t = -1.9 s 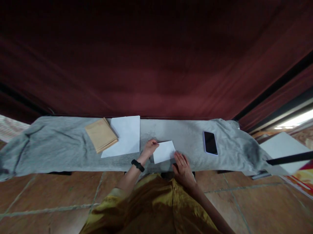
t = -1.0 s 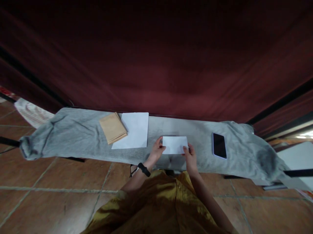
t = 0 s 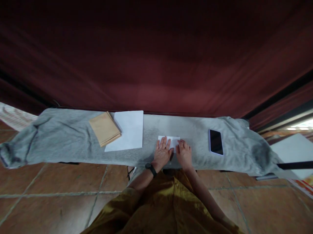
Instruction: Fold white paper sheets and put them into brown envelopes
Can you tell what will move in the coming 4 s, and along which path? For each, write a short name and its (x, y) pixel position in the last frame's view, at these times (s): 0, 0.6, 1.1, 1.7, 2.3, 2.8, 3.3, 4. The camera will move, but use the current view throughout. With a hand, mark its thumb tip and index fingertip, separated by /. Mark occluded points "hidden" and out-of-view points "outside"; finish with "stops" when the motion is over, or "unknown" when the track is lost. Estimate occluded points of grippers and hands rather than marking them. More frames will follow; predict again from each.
folded white paper sheet: (170, 143) (168, 143) (165, 145) (166, 147) (164, 145) (165, 145) (163, 146) (169, 142)
brown envelope: (104, 127) (104, 127) (104, 127) (104, 127) (104, 127) (108, 131) (112, 136) (150, 139)
left hand: (172, 150)/(170, 140) (167, 148)/(162, 138) (170, 164)/(172, 151) (169, 167)/(169, 155) (116, 135)/(112, 132) unknown
right hand: (178, 147)/(177, 141) (173, 148)/(175, 139) (174, 149)/(175, 140) (164, 147)/(160, 141) (170, 153)/(167, 145) (169, 153)/(168, 144) (164, 150)/(164, 143) (162, 148)/(160, 144)

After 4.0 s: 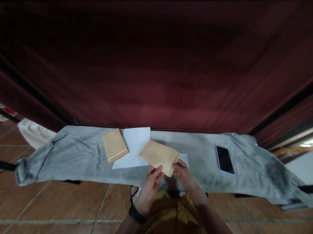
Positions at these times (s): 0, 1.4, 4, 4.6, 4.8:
brown envelope: (159, 155) (174, 168) (174, 180) (151, 167) (150, 167)
left hand: (164, 168)/(160, 168) (179, 180)/(184, 161) (174, 193)/(182, 172) (155, 178)/(155, 157) (154, 178)/(154, 158)
right hand: (172, 164)/(169, 160) (198, 167)/(195, 166) unknown

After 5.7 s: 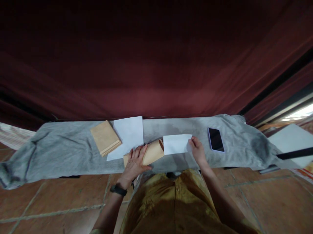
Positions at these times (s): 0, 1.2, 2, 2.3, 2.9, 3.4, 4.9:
folded white paper sheet: (177, 144) (174, 148) (173, 151) (174, 146) hidden hidden hidden
brown envelope: (144, 155) (147, 156) (154, 154) (157, 152) (159, 151) (165, 147) (167, 142)
left hand: (149, 165)/(146, 146) (151, 167)/(153, 146) (158, 165)/(160, 143) (160, 164)/(163, 143) (162, 163)/(166, 143) (165, 157)/(164, 141) (174, 158)/(171, 154)
right hand: (190, 139)/(188, 141) (185, 144)/(182, 145) (178, 150)/(176, 152) (175, 152)/(173, 152) (177, 152)/(177, 147) (179, 150)/(177, 148) (179, 153)/(177, 149)

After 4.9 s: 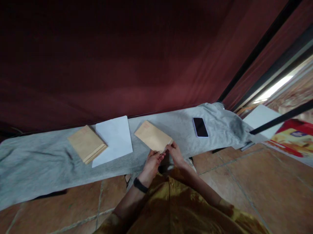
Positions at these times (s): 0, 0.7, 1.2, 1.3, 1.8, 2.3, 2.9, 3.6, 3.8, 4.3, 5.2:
left hand: (162, 151)/(159, 148) (147, 149)/(146, 141) (160, 131)/(159, 123) (160, 133)/(159, 126) (161, 147)/(162, 138) (161, 159)/(163, 151) (160, 158)/(163, 150) (155, 154)/(160, 149) (156, 154)/(160, 150) (155, 153)/(159, 149) (155, 149)/(158, 144)
right hand: (166, 146)/(165, 142) (166, 147)/(159, 146) (162, 148)/(159, 145) (163, 148)/(159, 146) (165, 148)/(161, 146) (160, 143)/(155, 138) (153, 135)/(151, 128) (156, 131)/(151, 126) (155, 131)/(153, 124) (160, 143)/(155, 137) (159, 155)/(156, 149)

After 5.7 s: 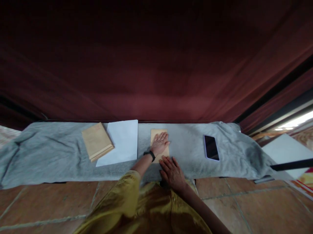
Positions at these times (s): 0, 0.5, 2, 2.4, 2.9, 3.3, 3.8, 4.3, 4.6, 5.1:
brown envelope: (160, 145) (160, 145) (160, 145) (160, 145) (164, 145) (167, 145) (163, 147) stops
left hand: (168, 143)/(169, 136) (166, 150)/(168, 142) (161, 158)/(163, 150) (156, 157)/(151, 151) (164, 152)/(161, 147) (164, 160)/(161, 149) (159, 157)/(161, 151) (171, 141)/(171, 133) (173, 152)/(173, 143) (165, 177)/(168, 164)

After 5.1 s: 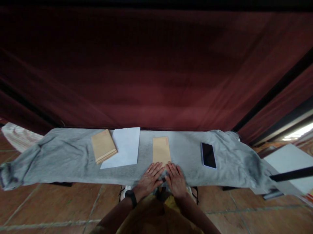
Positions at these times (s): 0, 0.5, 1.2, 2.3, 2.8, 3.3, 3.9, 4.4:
left hand: (162, 182)/(165, 169) (160, 176)/(164, 169) (156, 175)/(159, 174) (159, 179)/(162, 171) (167, 162)/(170, 155) (169, 157)/(171, 150) (166, 172)/(169, 163) (165, 187)/(167, 169)
right hand: (167, 176)/(165, 166) (164, 151)/(162, 146) (158, 155)/(155, 149) (162, 170)/(159, 160) (166, 180)/(163, 170) (168, 179)/(163, 171) (169, 181)/(164, 172) (170, 181)/(165, 173)

